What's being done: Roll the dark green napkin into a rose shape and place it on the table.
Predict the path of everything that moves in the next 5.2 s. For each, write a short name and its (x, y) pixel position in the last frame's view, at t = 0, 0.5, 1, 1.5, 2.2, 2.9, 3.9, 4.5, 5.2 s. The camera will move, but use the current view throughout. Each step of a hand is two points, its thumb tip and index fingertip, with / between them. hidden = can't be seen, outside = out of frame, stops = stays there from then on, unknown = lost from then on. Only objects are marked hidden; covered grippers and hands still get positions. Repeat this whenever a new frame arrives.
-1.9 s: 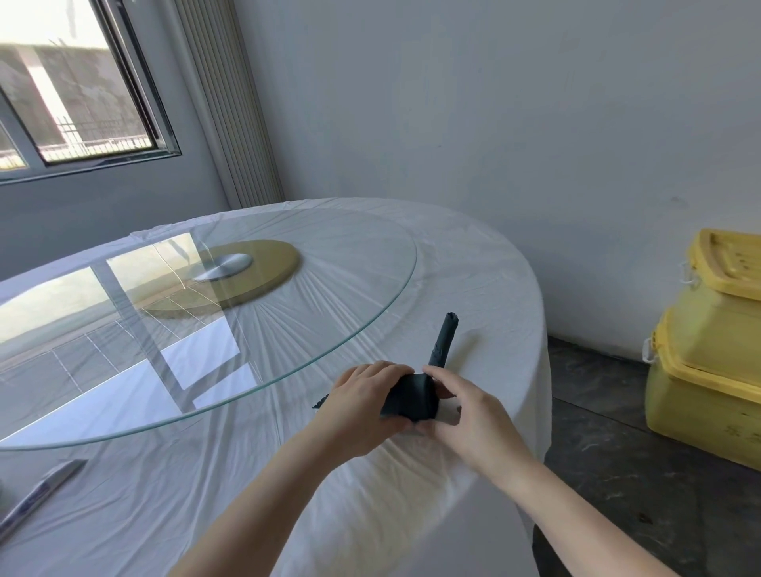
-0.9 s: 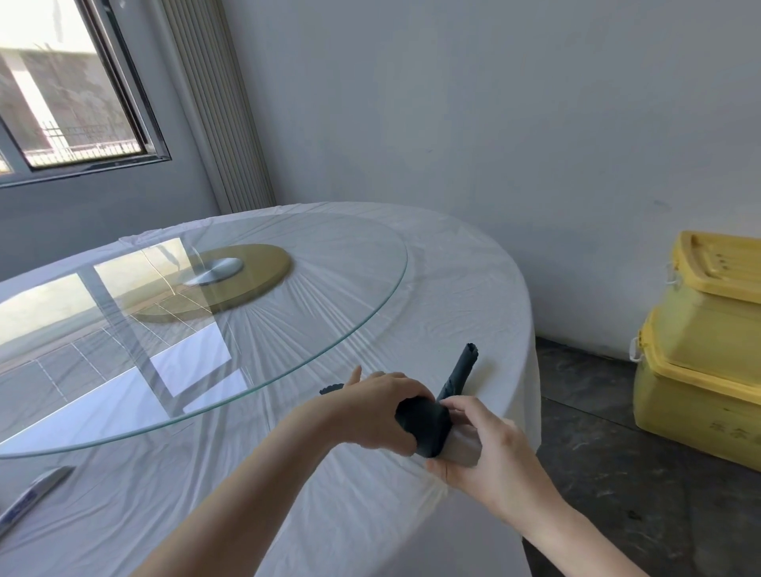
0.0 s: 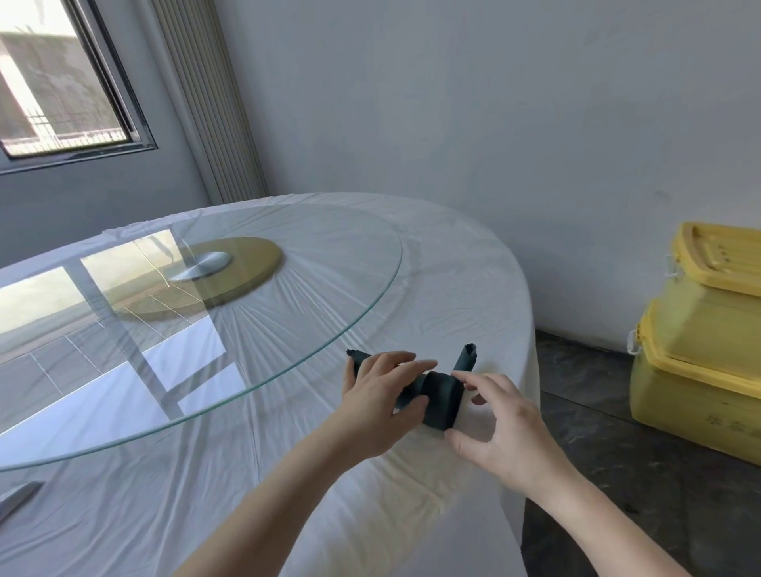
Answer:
dark green napkin: (435, 397) (444, 384) (453, 369) (459, 356) (456, 349) (310, 392) (209, 465) stops
left hand: (424, 396)/(438, 362) (441, 366)/(445, 359) (440, 367)/(449, 350) (447, 345)/(465, 329) (459, 364)/(458, 324) (329, 408)/(327, 375) (224, 459)/(218, 414) (223, 447)/(224, 408) (217, 435)/(218, 421)
right hand: (442, 435)/(448, 372) (455, 417)/(454, 369) (470, 393)/(462, 351) (489, 377)/(467, 335) (464, 377)/(466, 327) (331, 410)/(312, 366) (230, 470)/(209, 420) (238, 457)/(233, 430) (227, 421)/(238, 423)

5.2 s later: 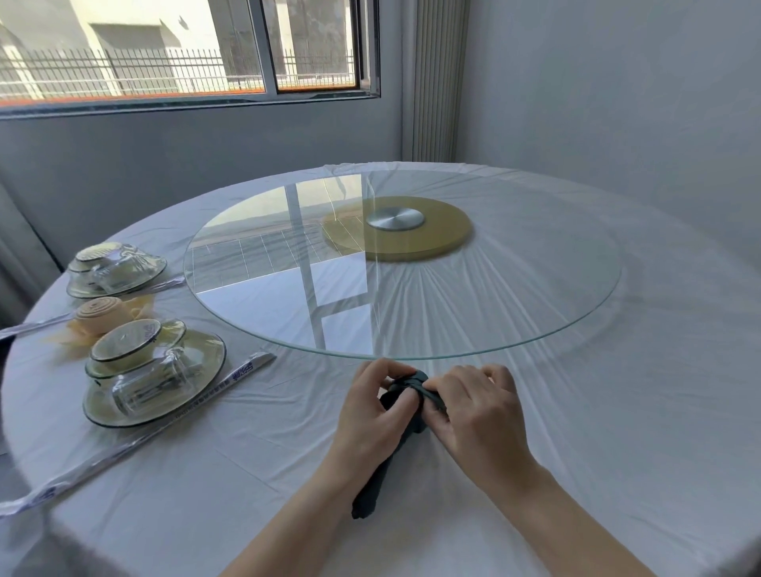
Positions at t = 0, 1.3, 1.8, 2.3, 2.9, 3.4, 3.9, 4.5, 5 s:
dark green napkin: (401, 414) (404, 425) (408, 433) (410, 433) (407, 426) (409, 403) (434, 385) (449, 396) (449, 397)
left hand: (414, 390)/(420, 380) (404, 392)/(409, 387) (411, 389)/(420, 389) (410, 390)/(419, 388) (412, 381)/(421, 383) (373, 351)/(412, 368) (384, 355)/(423, 353) (458, 343)/(458, 311) (465, 365)/(456, 293)
right hand: (427, 383)/(434, 389) (421, 396)/(421, 384) (428, 387)/(433, 390) (432, 378)/(433, 368) (440, 421)/(425, 376) (425, 416)/(437, 375) (429, 423)/(443, 400) (483, 389)/(467, 366) (441, 347)/(451, 345)

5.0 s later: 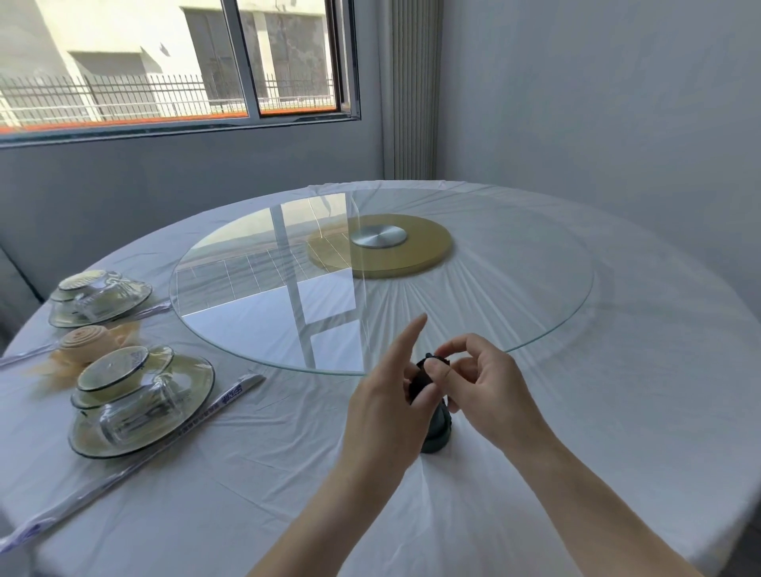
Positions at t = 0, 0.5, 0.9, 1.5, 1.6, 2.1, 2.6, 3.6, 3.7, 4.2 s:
dark green napkin: (433, 408) (427, 411) (426, 413) (429, 416) (426, 416) (425, 420) (424, 421) (430, 422) (435, 421) (438, 425)
left hand: (447, 376)/(434, 309) (408, 373)/(435, 360) (399, 388)/(425, 384) (405, 395)/(428, 368) (395, 397)/(413, 367) (378, 413)/(412, 392) (416, 408)/(414, 383) (408, 420)/(406, 386) (409, 423)/(417, 367) (445, 435)/(422, 386)
right hand: (423, 360)/(433, 358) (449, 376)/(439, 385) (443, 388)/(450, 375) (430, 383)/(429, 383) (440, 388)/(433, 384) (456, 409)/(437, 375) (427, 378)/(437, 402) (440, 410)/(461, 424) (444, 411)/(463, 399) (452, 447)/(486, 382)

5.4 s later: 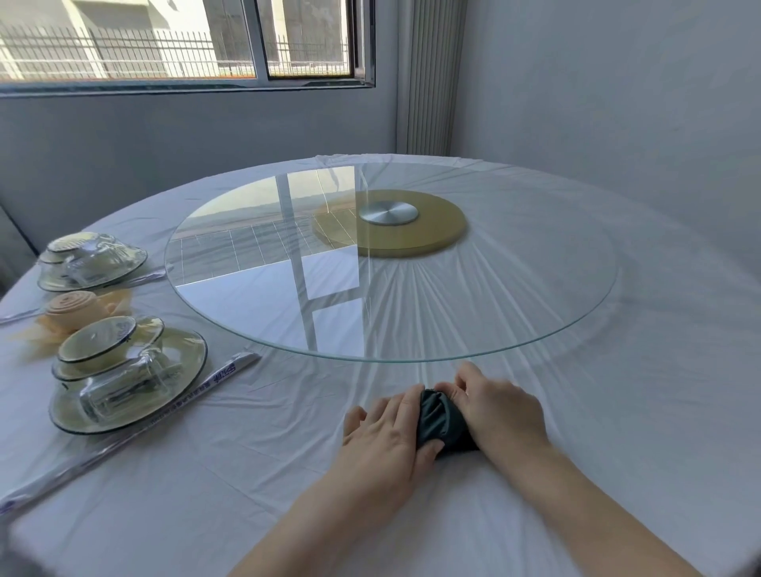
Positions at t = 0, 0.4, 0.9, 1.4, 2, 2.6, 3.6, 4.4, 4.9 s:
dark green napkin: (438, 421) (445, 423) (420, 407) (412, 419) (417, 416) (419, 416) (422, 416) (418, 442) (420, 438)
left hand: (441, 434)/(426, 378) (442, 432)/(436, 368) (420, 429)/(365, 354) (417, 451)/(394, 399) (427, 364)/(424, 378) (403, 372)/(415, 367) (432, 431)/(426, 365) (416, 402)/(393, 377) (440, 454)/(426, 399)
right hand: (436, 374)/(462, 385) (447, 384)/(451, 359) (407, 446)/(426, 355) (408, 449)/(447, 350) (413, 448)/(444, 348) (411, 442)/(453, 348) (445, 437)/(431, 389) (433, 404)/(444, 434) (446, 407)/(463, 431)

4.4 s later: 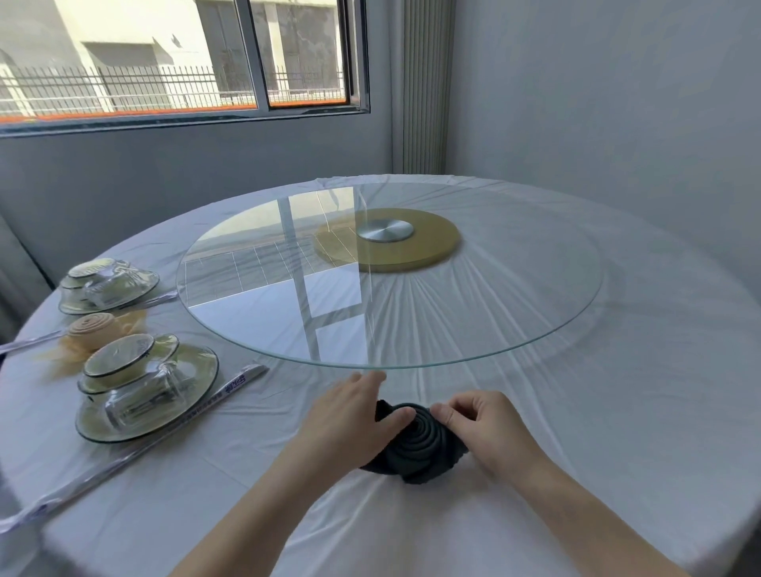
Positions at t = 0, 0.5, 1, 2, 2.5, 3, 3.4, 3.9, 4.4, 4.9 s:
dark green napkin: (416, 440) (418, 436) (419, 439) (404, 440) (385, 444) (403, 442) (416, 438) (416, 440) (398, 439) (397, 446)
left hand: (412, 403)/(391, 381) (434, 447)/(422, 400) (435, 445)/(417, 410) (354, 417)/(345, 420) (343, 423)/(330, 440) (378, 405)/(363, 371) (431, 449)/(433, 405) (430, 444)/(428, 404) (384, 392)/(367, 379) (402, 440)/(392, 435)
right hand: (428, 404)/(440, 432) (441, 407)/(458, 429) (425, 402)/(445, 408) (415, 386)/(427, 371) (376, 465)/(375, 423) (425, 426)/(442, 365) (446, 411)/(453, 429) (446, 408)/(462, 422) (433, 414)/(451, 403) (405, 430)/(411, 404)

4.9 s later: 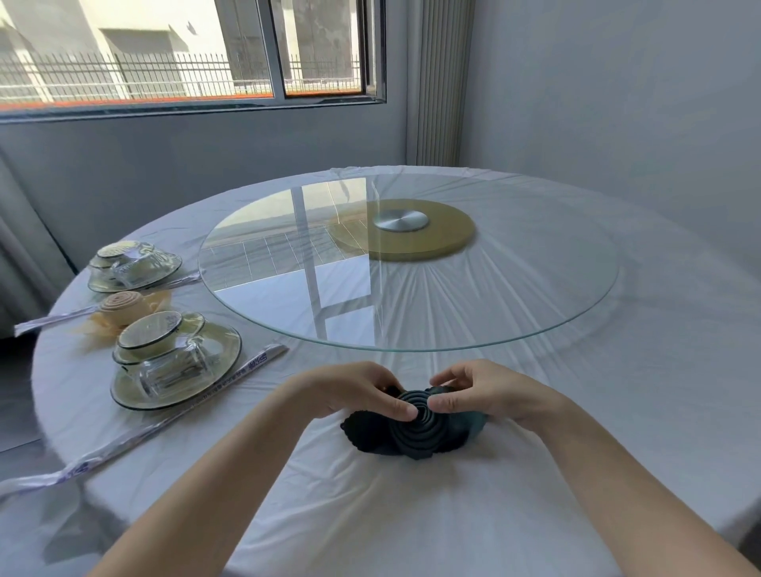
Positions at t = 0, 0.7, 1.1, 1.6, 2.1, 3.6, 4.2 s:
dark green napkin: (414, 424) (324, 417) (245, 415) (242, 409) (242, 411) (235, 413) (237, 418)
left hand: (419, 417)/(408, 414) (327, 398)/(311, 420) (237, 396)/(236, 414) (255, 414)/(235, 373) (251, 408)/(233, 374) (214, 424)/(184, 381) (188, 490)/(198, 465)
right hand: (422, 408)/(427, 385) (324, 393)/(338, 395) (236, 392)/(276, 397) (233, 392)/(249, 402) (271, 374)/(287, 377) (282, 375)/(279, 368) (289, 409)/(274, 381)

